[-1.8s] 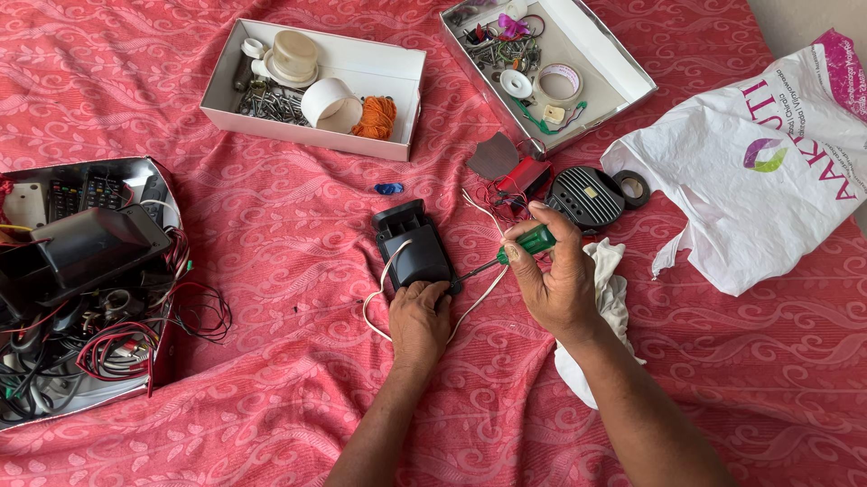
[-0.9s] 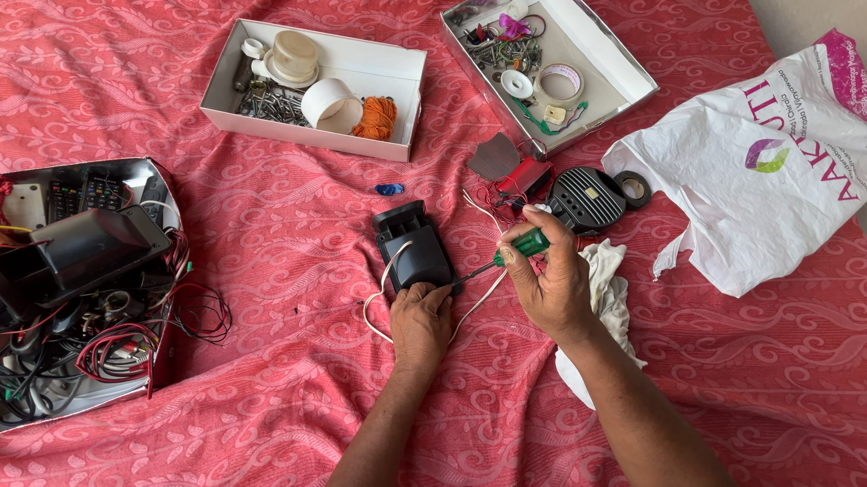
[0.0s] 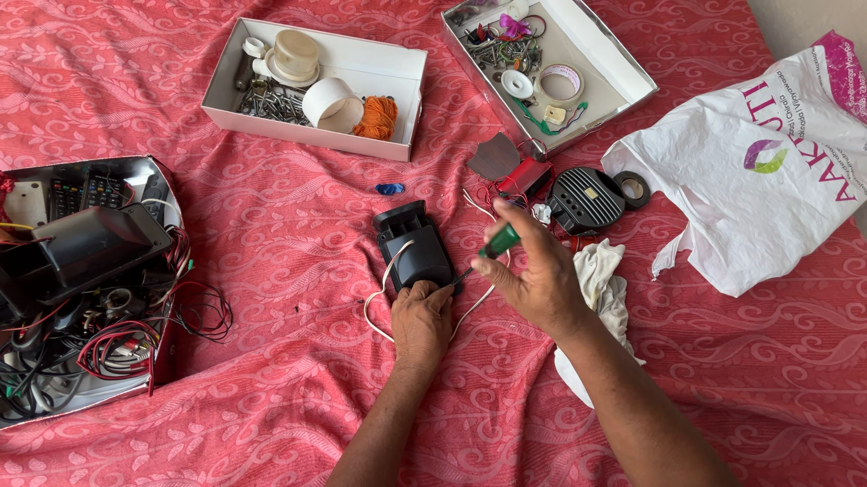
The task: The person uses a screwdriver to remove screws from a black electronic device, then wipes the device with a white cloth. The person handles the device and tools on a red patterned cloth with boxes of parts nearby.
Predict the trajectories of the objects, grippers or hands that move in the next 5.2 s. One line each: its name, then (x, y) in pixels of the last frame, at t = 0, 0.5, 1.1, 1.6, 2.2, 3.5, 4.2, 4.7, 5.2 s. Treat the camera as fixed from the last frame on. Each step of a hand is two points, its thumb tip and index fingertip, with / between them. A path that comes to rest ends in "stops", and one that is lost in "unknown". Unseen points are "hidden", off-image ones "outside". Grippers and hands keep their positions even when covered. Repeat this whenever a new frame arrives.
green-handled screwdriver: (496, 246) (487, 253) (486, 255) (479, 252) (470, 248) (459, 256) (471, 239) (469, 244) (468, 253)
left hand: (447, 300)/(451, 289) (449, 299)/(447, 294) (449, 299)/(448, 293) (450, 301)/(447, 296) (450, 302)/(448, 295) (449, 299)/(448, 292) (467, 269)/(463, 267) (464, 274)/(463, 267) (465, 274)/(465, 250)
right hand: (474, 264)/(498, 204) (468, 261)/(474, 226) (456, 261)/(462, 224) (454, 267)/(446, 229) (454, 255)/(448, 215) (442, 272)/(434, 230) (456, 243)/(466, 205) (459, 249)/(457, 209) (476, 261)/(458, 214)

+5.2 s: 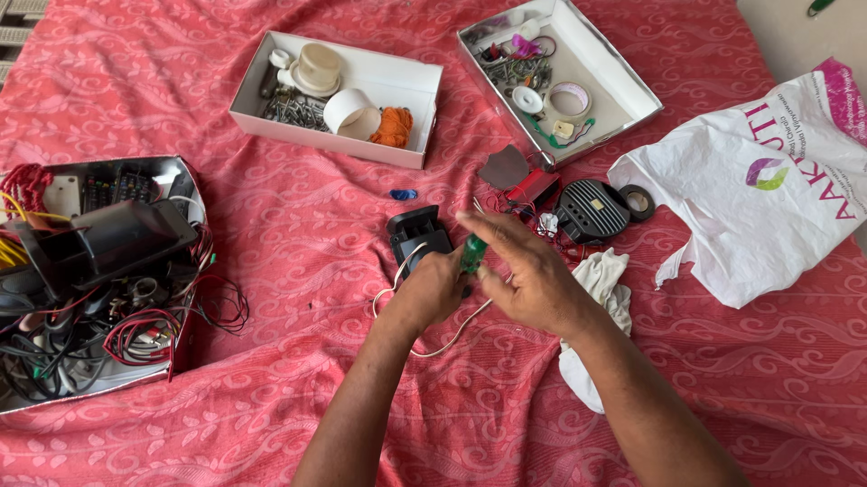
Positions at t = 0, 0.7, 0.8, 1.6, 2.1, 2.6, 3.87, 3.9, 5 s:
green-handled screwdriver: (473, 254) (476, 251) (481, 246) (477, 253) (480, 249) (479, 250) (482, 255) (481, 254) (502, 252)
left hand: (467, 279)/(468, 255) (467, 279)/(472, 270) (467, 277)/(469, 271) (471, 281)/(465, 271) (472, 282)/(467, 279) (476, 288)/(471, 275) (471, 284)/(469, 281) (469, 283)/(469, 281) (435, 312)/(385, 258)
right hand: (480, 262)/(465, 216) (461, 255)/(457, 215) (461, 254)/(465, 214) (451, 261)/(458, 213) (459, 255)/(464, 212) (456, 257)/(459, 220) (481, 254)/(474, 214) (480, 254)/(473, 213) (486, 260)/(497, 217)

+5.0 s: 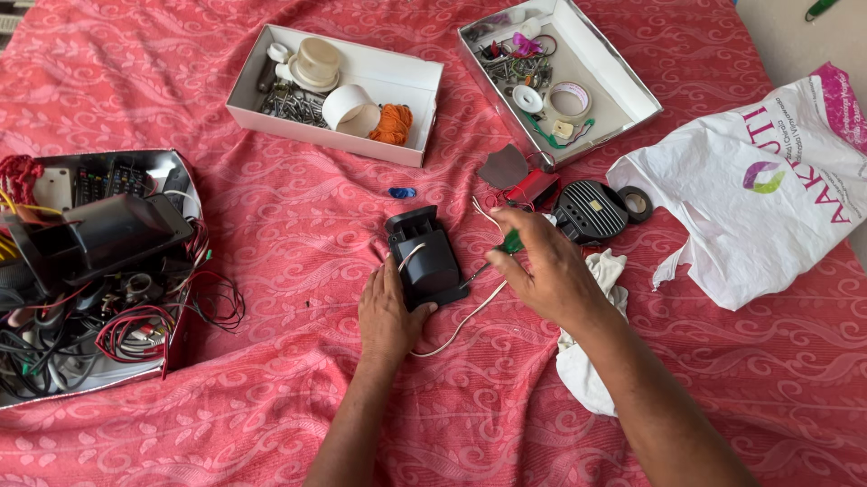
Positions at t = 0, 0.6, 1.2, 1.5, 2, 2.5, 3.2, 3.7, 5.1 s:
green-handled screwdriver: (507, 248) (516, 254) (506, 247) (499, 249) (497, 242) (490, 256) (493, 260) (503, 263) (455, 288)
left hand: (436, 307)/(386, 252) (435, 308)/(388, 260) (436, 309)/(387, 261) (437, 310)/(388, 262) (437, 311)/(388, 262) (437, 311)/(388, 263) (437, 313)/(388, 265) (436, 313)/(387, 267) (441, 318)/(393, 270)
right hand: (490, 256)/(502, 213) (509, 260)/(522, 219) (499, 252)/(511, 209) (483, 260)/(492, 212) (489, 245)/(496, 203) (479, 269)/(493, 231) (484, 268)/(497, 236) (491, 268)/(516, 241) (449, 295)/(457, 264)

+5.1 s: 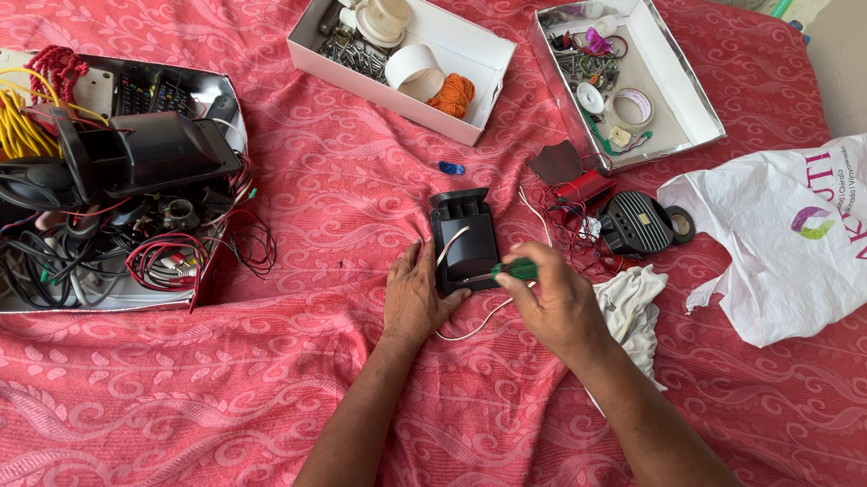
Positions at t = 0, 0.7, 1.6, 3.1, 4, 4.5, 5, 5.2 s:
green-handled screwdriver: (509, 271) (475, 284) (567, 275) (536, 267) (494, 290) (484, 269) (476, 272) (476, 273)
black plastic device with white wire: (466, 241) (465, 243) (482, 246) (496, 249) (499, 246) (492, 239) stops
left hand: (467, 296)/(427, 238) (465, 296)/(426, 239) (402, 245)/(393, 227) (446, 275)/(445, 250) (467, 285)/(454, 241) (464, 284)/(438, 236) (462, 279)/(447, 238) (463, 278)/(448, 238)
right hand: (500, 276)/(520, 246) (479, 292)/(476, 266) (548, 288)/(559, 261) (524, 290)/(530, 232) (475, 293)/(476, 282) (472, 271)/(475, 261) stops

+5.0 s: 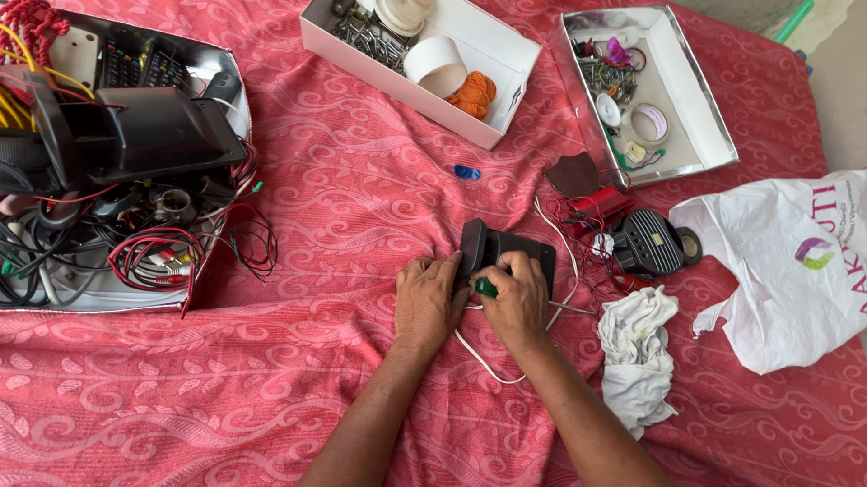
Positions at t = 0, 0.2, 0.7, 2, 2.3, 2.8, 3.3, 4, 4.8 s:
green-handled screwdriver: (484, 287) (484, 288) (486, 286) (641, 252) (570, 255) (558, 256) (562, 255) (550, 267) (560, 265)
right hand: (478, 286)/(477, 277) (478, 287)/(478, 277) (481, 288)/(478, 276) (630, 245)/(662, 213) (573, 247)/(616, 222) (559, 254)/(598, 226) (564, 253)/(604, 226) (544, 273)/(585, 239) (555, 269)/(603, 235)

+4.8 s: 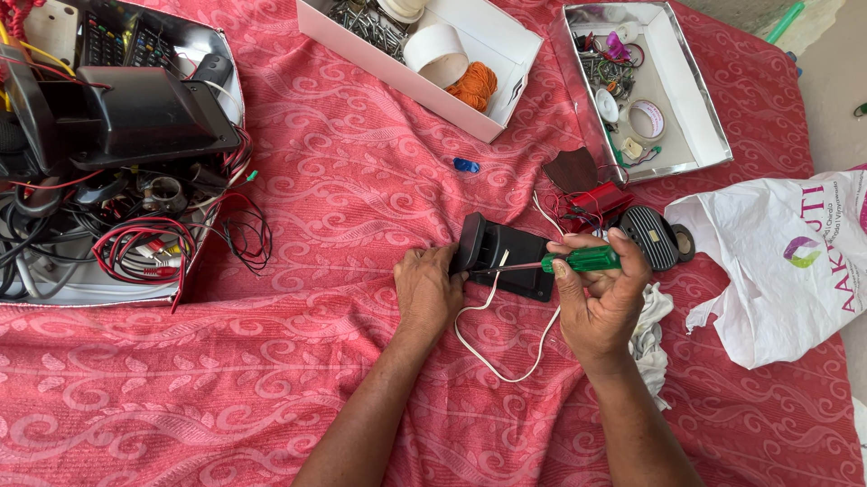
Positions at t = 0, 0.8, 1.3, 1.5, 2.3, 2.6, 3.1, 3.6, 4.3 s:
green-handled screwdriver: (565, 261) (544, 258) (533, 265) (531, 265) (524, 260) (522, 261) (539, 253) (541, 248) (543, 243)
black plastic device with white wire: (505, 257) (502, 258) (500, 256) (501, 255) (496, 254) (496, 255) (515, 266) (505, 271) (527, 284)
left hand: (463, 277)/(454, 246) (462, 278)/(453, 245) (464, 282)/(452, 246) (463, 284)/(452, 244) (465, 282)/(451, 245) (466, 285)/(452, 238) (501, 259)/(505, 248) (498, 263)/(497, 256) (530, 270)/(530, 236)
right hand: (559, 265)/(610, 232) (538, 265)/(579, 229) (532, 267)/(548, 231) (525, 269)/(540, 227) (511, 261)/(524, 220) (521, 264)/(529, 226) (542, 254)/(545, 215) (534, 262)/(537, 222) (520, 249)/(537, 205)

